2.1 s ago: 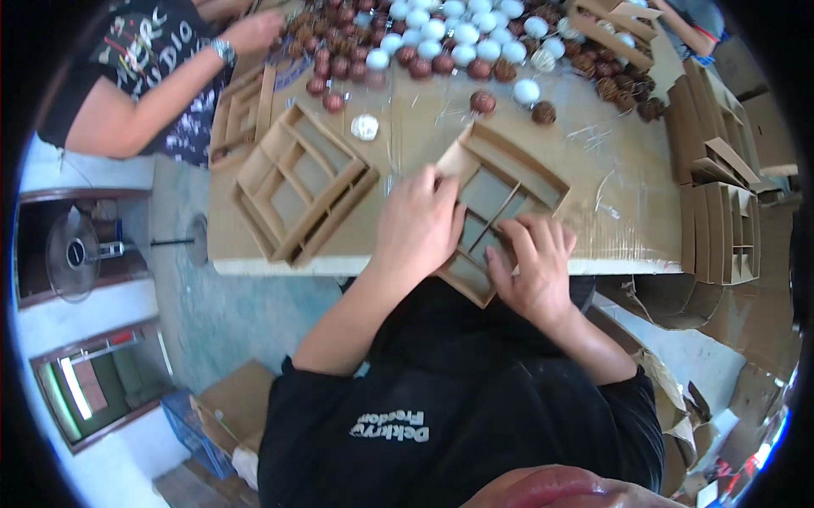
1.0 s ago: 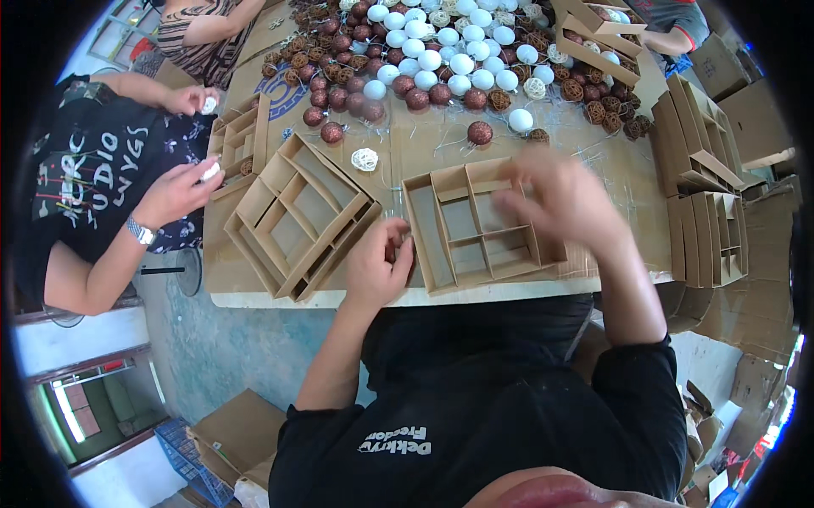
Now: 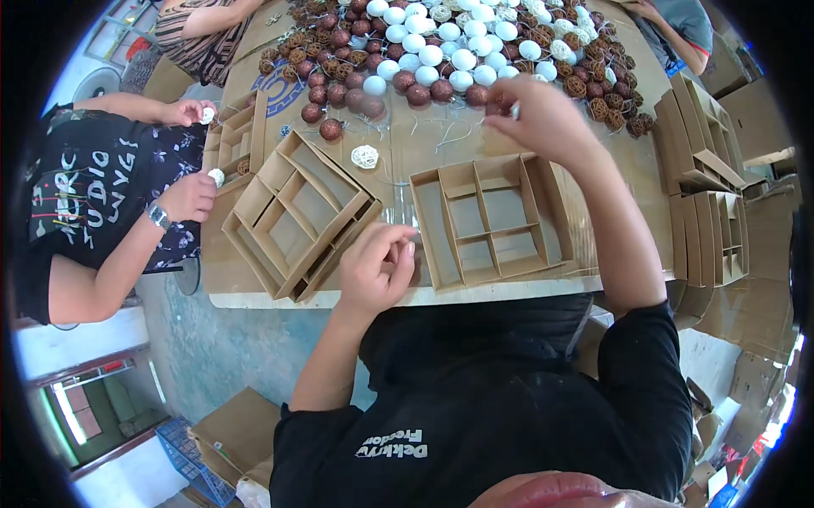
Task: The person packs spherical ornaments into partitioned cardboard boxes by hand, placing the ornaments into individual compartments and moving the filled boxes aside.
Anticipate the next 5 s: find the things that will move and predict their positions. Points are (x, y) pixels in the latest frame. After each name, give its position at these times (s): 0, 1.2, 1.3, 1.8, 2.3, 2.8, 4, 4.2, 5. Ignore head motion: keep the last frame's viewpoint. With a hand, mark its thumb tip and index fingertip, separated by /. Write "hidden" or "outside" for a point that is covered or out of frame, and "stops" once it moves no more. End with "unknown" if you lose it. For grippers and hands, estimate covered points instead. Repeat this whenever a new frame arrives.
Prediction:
partitioned cardboard box: (491, 221) (491, 221) (491, 221) (491, 221) (491, 221) (491, 221) (491, 221) (491, 221) (510, 198)
dark red glitter ball: (497, 109) (551, 255) (548, 264) stops
dark red glitter ball: (417, 94) (434, 185) (433, 177) (441, 169) (439, 180) (445, 185) stops
white wicker ball: (536, 83) (536, 83) (536, 83) (536, 83) (552, 93) (554, 237) (562, 232) stops
white wicker ball: hidden hidden hidden hidden hidden hidden (422, 14) (461, 224) (459, 177)
left hand: (411, 243)/(412, 230) (425, 199)/(435, 172) (431, 191)/(438, 165) (443, 182)/(437, 164) (440, 187)/(437, 175) (433, 57)/(413, 44) (413, 17)/(416, 12) (444, 221)/(455, 201) (452, 188)/(450, 171)
right hand: (493, 122)/(501, 102) (545, 276)/(548, 248) (542, 279)/(548, 256) (569, 226)/(576, 211) (542, 102)/(558, 83) (548, 257)/(549, 210) (578, 217)/(579, 206) (584, 210)/(585, 197) (553, 226)/(557, 212)

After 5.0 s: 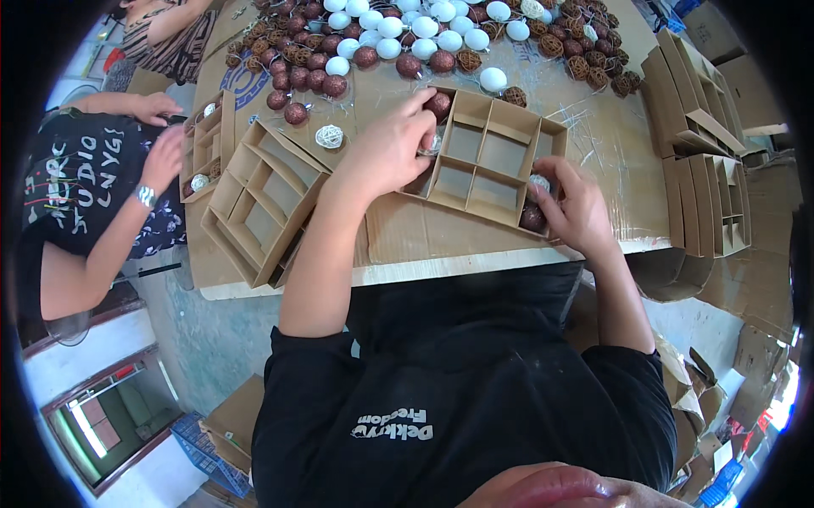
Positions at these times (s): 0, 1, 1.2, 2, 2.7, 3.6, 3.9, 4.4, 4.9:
partitioned cardboard box: (483, 159) (482, 199) (482, 199) (482, 199) (468, 191) (468, 184) stops
white wicker ball: (538, 187) (532, 202) stops
white wicker ball: (430, 142) (411, 175) stops
smooth white ball: (493, 80) (493, 71) (542, 116) (534, 183) (532, 183) (534, 179) (525, 164) stops
smooth white ball: (424, 50) (424, 50) (430, 48) (398, 214) (410, 210) (418, 195) (414, 199) (408, 192) (408, 192)
dark red glitter ball: hidden hidden hidden hidden hidden hidden hidden (524, 85) (545, 75)
left hand: (425, 155)/(420, 137) (413, 165)/(403, 128) (430, 64)/(424, 41) (403, 235)/(413, 205) (410, 219)/(415, 197) (422, 215)/(406, 198) (420, 216)/(405, 203) (411, 86)/(397, 72) (401, 63)/(388, 46)
right hand: (534, 187)/(538, 172) (488, 73)/(497, 55) (531, 132)/(538, 106) (531, 188)/(531, 167) (534, 188)/(532, 166) (535, 180)/(536, 161) (503, 107)/(508, 93) (512, 93)/(527, 68) (531, 82)/(549, 59)

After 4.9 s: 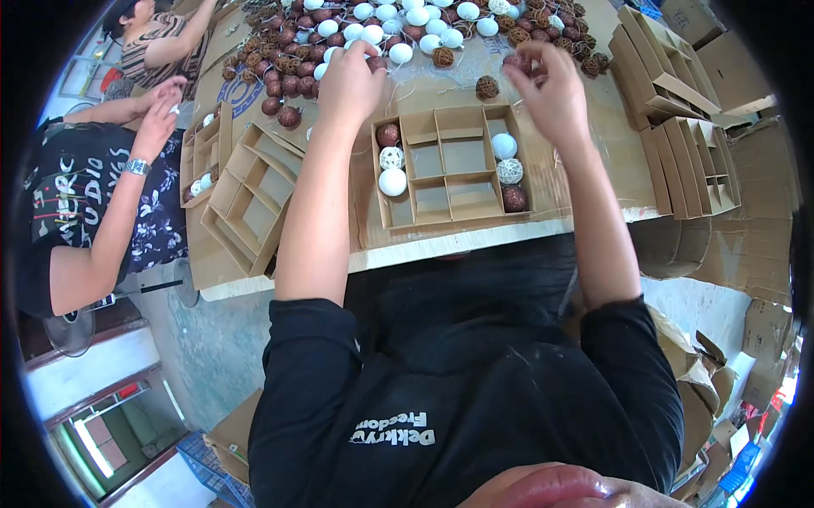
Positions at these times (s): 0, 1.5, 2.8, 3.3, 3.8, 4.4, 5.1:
partitioned cardboard box: (716, 168) (716, 168) (706, 169) (628, 112) (432, 179) (447, 193) (443, 146)
brown wicker ball: (487, 88) (503, 121) hidden hidden hidden hidden hidden
brown wicker ball: (443, 57) (406, 217) hidden hidden hidden hidden hidden
dark red glitter ball: (515, 63) hidden (487, 38) stops
left hand: (384, 68)/(372, 53) (412, 236)/(408, 207) (386, 217)/(375, 192) (361, 216)/(353, 190) (427, 180)/(405, 161) (433, 192)/(405, 177) (439, 238)/(453, 189)
right hand: (503, 73)/(518, 50) (502, 124)/(501, 110) (693, 112)/(701, 99) (603, 181)/(628, 134) (464, 261)/(471, 211) (470, 281)/(489, 242) (478, 124)/(464, 123)

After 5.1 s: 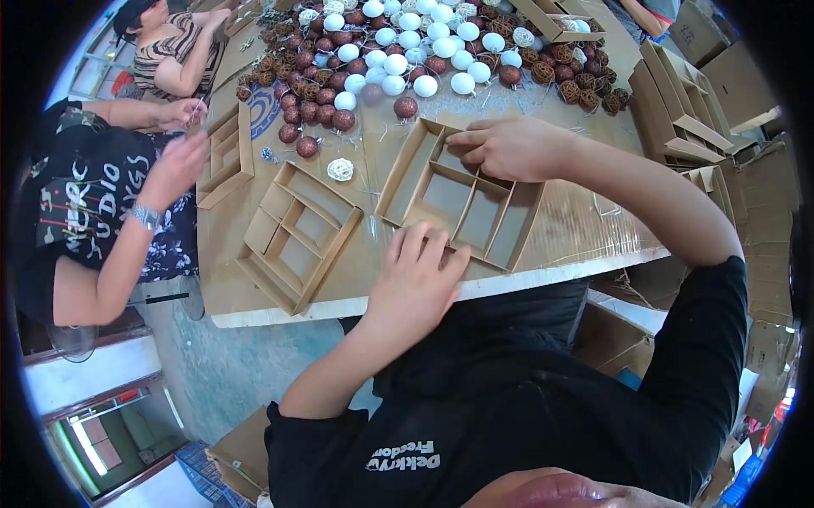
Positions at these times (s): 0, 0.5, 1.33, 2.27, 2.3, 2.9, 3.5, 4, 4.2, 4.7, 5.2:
partitioned cardboard box: (462, 194) (475, 211) (489, 229) stops
dark red glitter ball: (510, 76) (530, 134) (553, 249) (544, 265) stops
dark red glitter ball: (406, 107) (406, 107) (432, 217) (422, 195) (422, 194) (430, 188) stops
white wicker ball: hidden hidden hidden hidden hidden (536, 201) (552, 224) hidden hidden hidden hidden
white wicker ball: hidden hidden hidden hidden hidden hidden hidden hidden hidden (412, 7) outside
left hand: (457, 290)/(472, 245) (512, 270)/(494, 257) (424, 236)/(441, 208) (421, 211)/(414, 178) (422, 210)/(415, 177) (413, 151)/(411, 123) (449, 30)/(441, 12) outside (415, 7)/outside (395, 16)/(392, 2) (374, 2)/outside
right hand: (496, 167)/(481, 164) (496, 70)/(505, 62) (549, 280)/(546, 248) (543, 129)/(539, 111) (531, 83)/(527, 64) (523, 204)/(542, 168) (523, 316)/(540, 228) (533, 295)/(522, 229) (528, 289)/(515, 226) (517, 297)/(524, 225) (517, 289)/(527, 225)

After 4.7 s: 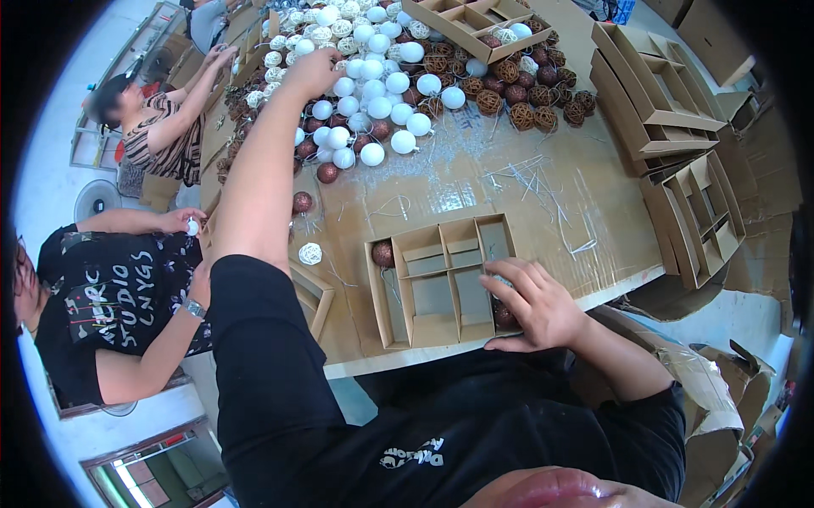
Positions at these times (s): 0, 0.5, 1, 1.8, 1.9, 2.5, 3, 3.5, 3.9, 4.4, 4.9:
partitioned cardboard box: (445, 282) (445, 282) (445, 282) (445, 282) (445, 282) (435, 281) (436, 272) (435, 289) (417, 303) stops
white wicker ball: hidden hidden (496, 295) (492, 296) (492, 296) (488, 291) (489, 287) (486, 293) (467, 301) stops
white wicker ball: (341, 67) (311, 62) (285, 106) (369, 289) (371, 288) (362, 304) (358, 292) (361, 307) (347, 338) stops
smooth white ball: hidden hidden hidden hidden hidden (385, 152) (385, 152) (385, 152) (412, 134) (460, 261) (460, 261)
smooth white ball: hidden hidden hidden hidden hidden (357, 164) (357, 164) (357, 164) (357, 164) (340, 189) (363, 323)
left hand: (338, 75)/(333, 60) (305, 73)/(292, 50) (309, 99)/(293, 84) (384, 275)/(367, 249) (386, 276)/(370, 250) (382, 292)/(371, 282) (381, 274)/(374, 254) (388, 303)/(376, 278) (357, 253)/(331, 236) (343, 195)/(329, 174) (355, 335)/(362, 302)
right hand: (488, 347)/(481, 278) (488, 338)/(482, 278) (491, 329)/(484, 273) (488, 335)/(491, 268) (489, 333)/(494, 265) (494, 333)/(491, 262) (495, 325)/(489, 262) (500, 331)/(483, 267) (403, 143)/(405, 121) (499, 251)/(459, 237) (478, 233)/(469, 214)

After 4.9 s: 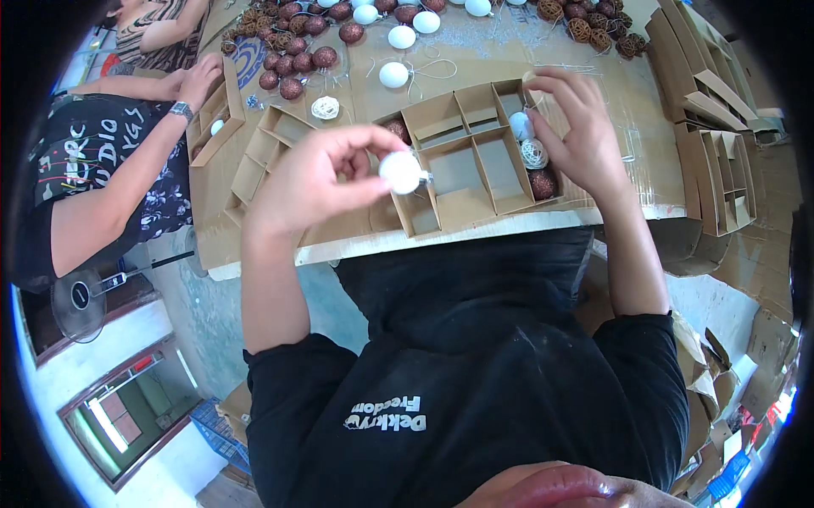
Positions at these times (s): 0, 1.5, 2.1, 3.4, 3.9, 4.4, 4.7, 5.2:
smooth white ball: (399, 171) (407, 190) stops
brown wicker ball: hidden (550, 8) (507, 18) (548, 53) (510, 104) (526, 97) (510, 102) (505, 108)
brown wicker ball: hidden hidden hidden (515, 20) (515, 20) (515, 20) (510, 17) (430, 122)
left hand: (387, 184)/(400, 150) (388, 201)/(379, 179) (326, 67)/(321, 45) (484, 6)/outside (463, 11)/outside (469, 23)/outside (514, 17)/(506, 2) (401, 131)/(422, 110)
right hand: (539, 108)/(536, 86) (546, 17)/outside (517, 22)/(519, 1) (521, 40)/(527, 39) (515, 118)/(506, 83) (518, 110)/(511, 76) (518, 107)/(511, 88) (553, 115)/(553, 100)

